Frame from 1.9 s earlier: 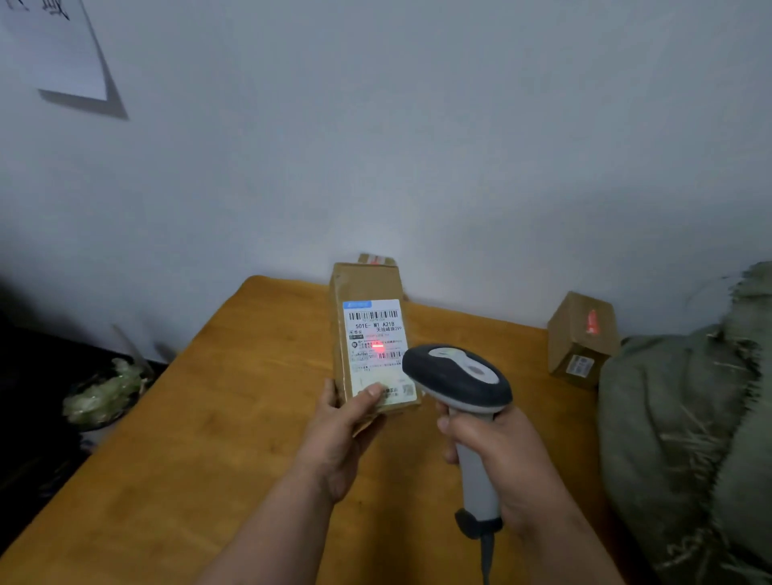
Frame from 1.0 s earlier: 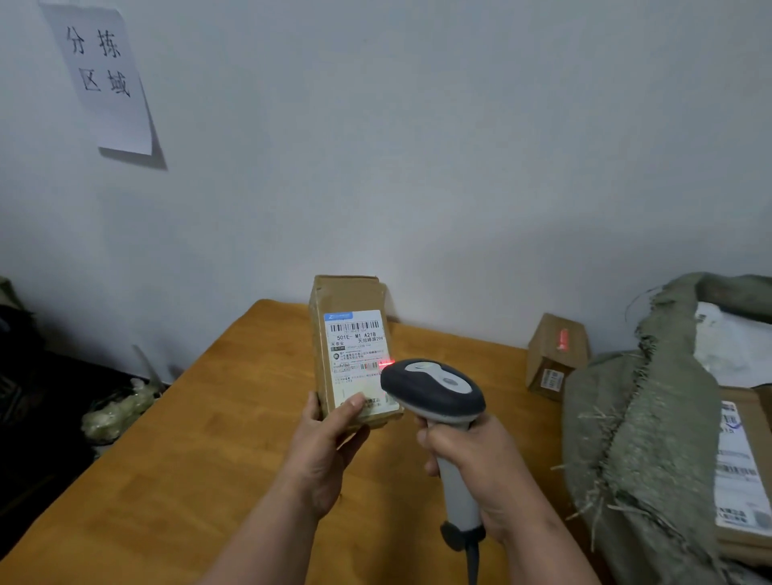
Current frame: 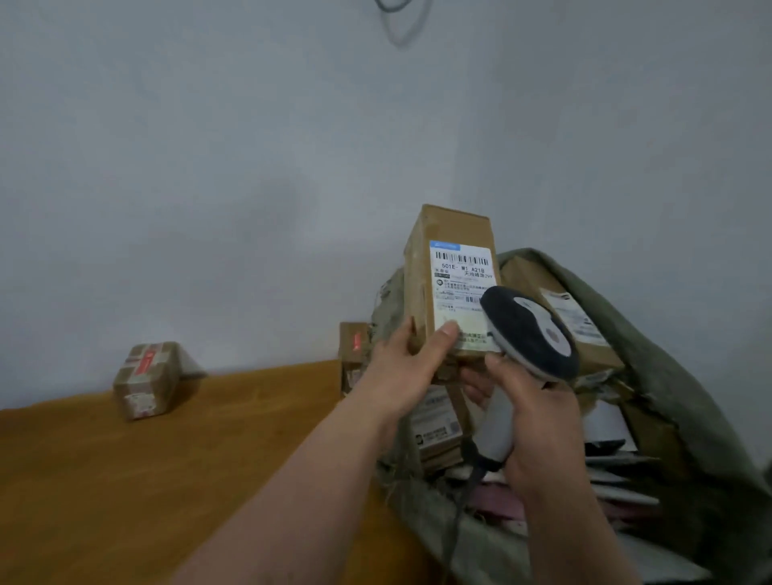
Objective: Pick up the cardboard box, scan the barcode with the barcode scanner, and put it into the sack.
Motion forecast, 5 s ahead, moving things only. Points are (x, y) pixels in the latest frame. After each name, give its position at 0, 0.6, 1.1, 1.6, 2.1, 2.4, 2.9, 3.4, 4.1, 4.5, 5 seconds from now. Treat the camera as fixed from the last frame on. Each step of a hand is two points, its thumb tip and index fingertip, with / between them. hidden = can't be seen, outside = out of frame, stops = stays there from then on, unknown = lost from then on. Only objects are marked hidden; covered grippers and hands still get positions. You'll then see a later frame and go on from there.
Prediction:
barcode scanner: (514, 368) (532, 347) (511, 358) (221, 440) (182, 352) (177, 370) (150, 378) (146, 407) (125, 430) (133, 452) outside
long cardboard box with blue-marked label: (452, 282) (481, 319) (451, 333) stops
small cardboard box with white and red tape: (148, 379) (148, 379) (148, 379) (148, 379) (148, 379) (148, 379) (119, 380) (89, 415) (13, 427) outside outside
left hand: (460, 315)/(429, 302) (478, 337)/(468, 318) (397, 352)/(387, 326) (140, 455)/(134, 436) (101, 396)/(83, 391) (117, 382)/(99, 381) (124, 379)/(94, 388) (77, 434)/(90, 437) outside outside outside
right hand: (482, 361)/(485, 347) (508, 332)/(510, 332) (480, 338)/(487, 340) (178, 427)/(197, 430) (159, 346)/(164, 350) (155, 362)/(164, 365) (126, 379)/(133, 375) (125, 412)/(132, 406) (77, 420)/(103, 414) (79, 449)/(101, 433) outside

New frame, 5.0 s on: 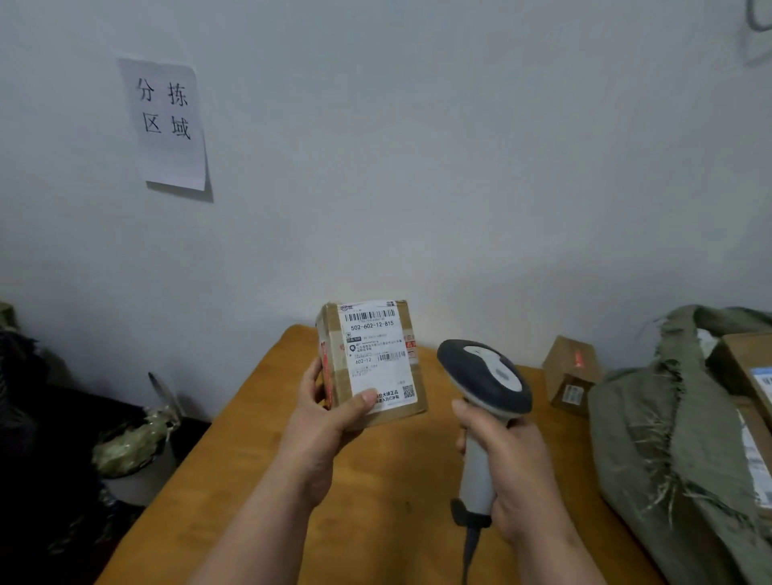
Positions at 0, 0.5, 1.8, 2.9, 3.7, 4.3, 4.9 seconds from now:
barcode scanner: (482, 416) (451, 434) (641, 484) outside (737, 385) (545, 356) (574, 360)
small cardboard box with white and red tape: (370, 361) (367, 353) (514, 374) outside outside stops
left hand: (382, 399)/(330, 349) (373, 390)/(326, 338) (550, 426)/(487, 351) outside (608, 355)/(596, 337) (479, 356)/(476, 352) (540, 361)/(536, 366)
right hand: (445, 405)/(458, 403) (414, 430)/(428, 391) (589, 457)/(601, 449) outside (705, 362)/(694, 363) (529, 344)/(535, 348) (560, 353)/(584, 368)

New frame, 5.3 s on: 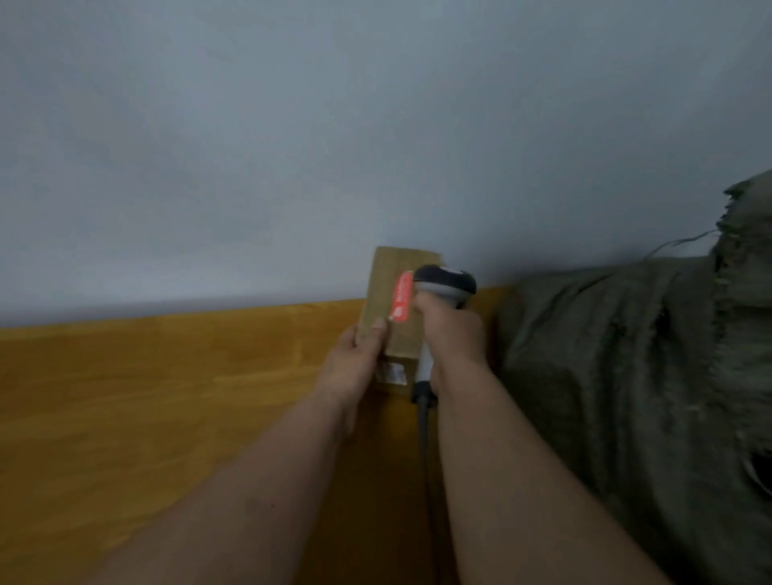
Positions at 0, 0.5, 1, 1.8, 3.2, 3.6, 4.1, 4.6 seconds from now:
barcode scanner: (437, 320) outside hidden hidden hidden hidden hidden hidden
brown cardboard box with red sticker: (399, 316) (186, 515) outside outside outside outside outside outside
left hand: (382, 315)/(383, 326) outside/(191, 567) unknown
right hand: (407, 295)/(418, 303) outside/(172, 578) unknown

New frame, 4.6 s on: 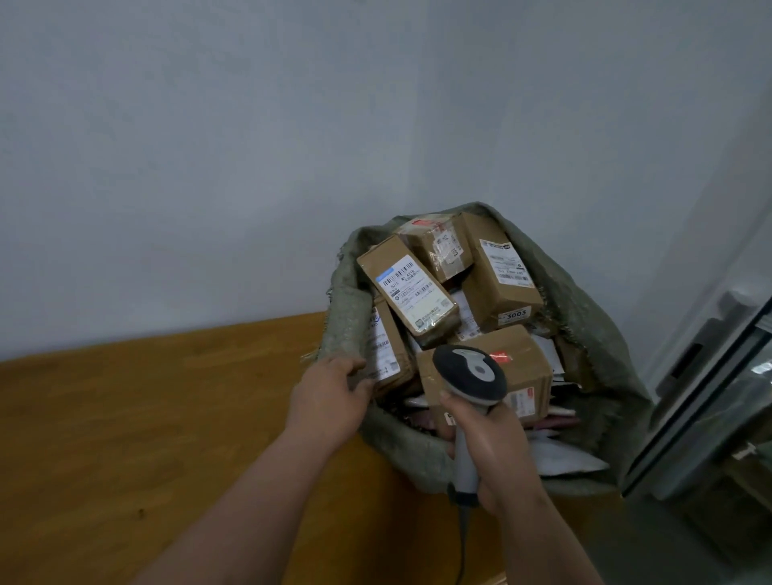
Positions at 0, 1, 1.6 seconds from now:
barcode scanner: (468, 410) (72, 499) outside
left hand: (369, 374)/(365, 353) outside outside
right hand: (435, 389)/(442, 392) (22, 503)/(54, 491) outside

